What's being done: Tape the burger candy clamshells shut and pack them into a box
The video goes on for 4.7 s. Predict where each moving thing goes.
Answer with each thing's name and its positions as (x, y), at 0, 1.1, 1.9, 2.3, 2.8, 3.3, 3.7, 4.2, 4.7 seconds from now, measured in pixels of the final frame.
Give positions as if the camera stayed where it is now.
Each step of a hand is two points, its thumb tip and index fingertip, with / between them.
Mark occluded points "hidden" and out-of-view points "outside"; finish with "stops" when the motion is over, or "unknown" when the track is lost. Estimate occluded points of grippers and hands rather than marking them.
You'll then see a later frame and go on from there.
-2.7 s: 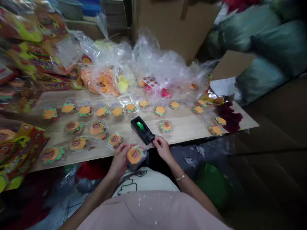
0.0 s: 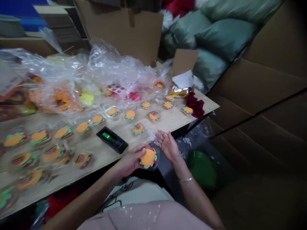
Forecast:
burger candy in clear clamshell: (148, 158) (102, 181) (104, 199) (104, 200) (96, 201) (97, 199) (100, 187) (102, 186) (99, 180)
left hand: (147, 151)/(148, 146) (100, 171)/(112, 168) (104, 185)/(113, 181) (105, 181)/(106, 187) (108, 179)/(112, 178) (112, 177)/(112, 181) (103, 172)/(104, 177) (103, 170)/(111, 170) (100, 172)/(108, 173)
right hand: (169, 134)/(158, 134) (113, 189)/(125, 155) (120, 177)/(124, 181) (117, 177)/(121, 180) (116, 181)/(120, 182) (113, 179)/(118, 180) (118, 178)/(122, 180) (117, 172)/(121, 175) (115, 174)/(119, 173)

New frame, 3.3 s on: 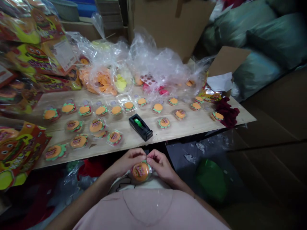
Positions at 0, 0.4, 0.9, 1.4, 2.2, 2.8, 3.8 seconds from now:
burger candy in clear clamshell: (141, 171) (141, 163) (142, 163) (142, 162) (137, 154) (136, 154) (139, 157)
left hand: (148, 157)/(145, 160) (139, 151)/(138, 155) (138, 149)/(142, 151) (136, 150)/(140, 153) (133, 141)/(137, 144) (132, 141)/(136, 144) (142, 143)/(145, 148)
right hand: (147, 159)/(149, 161) (152, 159)/(152, 162) (150, 154)/(152, 158) (150, 155)/(151, 156) (148, 130)/(150, 133) (149, 129)/(151, 133) (147, 148)/(149, 148)

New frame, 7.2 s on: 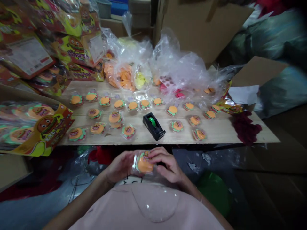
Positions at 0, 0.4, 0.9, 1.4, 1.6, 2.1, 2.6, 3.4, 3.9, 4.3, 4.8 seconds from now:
burger candy in clear clamshell: (144, 163) (148, 160) (152, 161) (148, 158) (151, 163) (153, 166) (157, 166) (159, 159) (153, 163) (154, 163) (152, 148)
left hand: (137, 153)/(147, 154) (142, 152)/(146, 149) (144, 153)/(148, 150) (148, 147)/(151, 148) (154, 153)/(148, 156) (149, 161)/(149, 160) (157, 155)/(156, 158) (153, 152)/(152, 154) (150, 155)/(150, 158) (151, 154)/(150, 157) (146, 137)/(144, 141)
right hand: (157, 171)/(149, 166) (159, 155)/(157, 153) (159, 152)/(160, 156) (151, 154)/(154, 156) (151, 154)/(151, 154) (151, 158)/(150, 160) (158, 155)/(159, 158) (165, 152)/(164, 155) (156, 158)/(157, 161) (160, 163)/(157, 160) (166, 129)/(163, 131)

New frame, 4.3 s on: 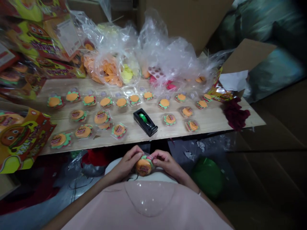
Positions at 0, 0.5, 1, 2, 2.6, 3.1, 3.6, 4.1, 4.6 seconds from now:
burger candy in clear clamshell: (144, 165) (138, 149) (138, 150) (143, 155) (145, 159) (150, 161) (156, 155) (165, 147) (165, 146)
left hand: (143, 153)/(143, 157) (136, 136)/(135, 140) (137, 138)/(136, 142) (145, 141)/(142, 146) (146, 143)/(144, 147) (151, 147)/(149, 149) (153, 148)/(153, 146) (165, 138)/(165, 140) (164, 136)/(164, 138)
right hand: (153, 162)/(150, 159) (157, 125)/(155, 127) (157, 130)/(158, 133) (156, 142)/(155, 145) (161, 148)/(156, 152) (156, 148)/(157, 154) (164, 147)/(164, 150) (173, 141)/(171, 143) (164, 136)/(164, 138)

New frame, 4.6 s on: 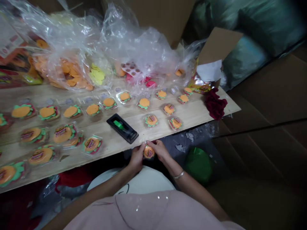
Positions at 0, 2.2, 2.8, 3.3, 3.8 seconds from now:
burger candy in clear clamshell: (149, 152) hidden (186, 118) stops
burger candy in clear clamshell: (161, 95) hidden (123, 150) (102, 183) (109, 181)
left hand: (147, 142)/(148, 143) (136, 129)/(137, 133) (114, 142)/(122, 137) (91, 161)/(112, 160) (101, 173)/(108, 165)

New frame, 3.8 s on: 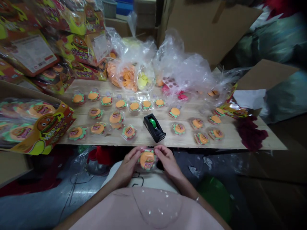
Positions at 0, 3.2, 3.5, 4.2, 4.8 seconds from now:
burger candy in clear clamshell: (147, 159) hidden hidden (142, 158) (138, 159)

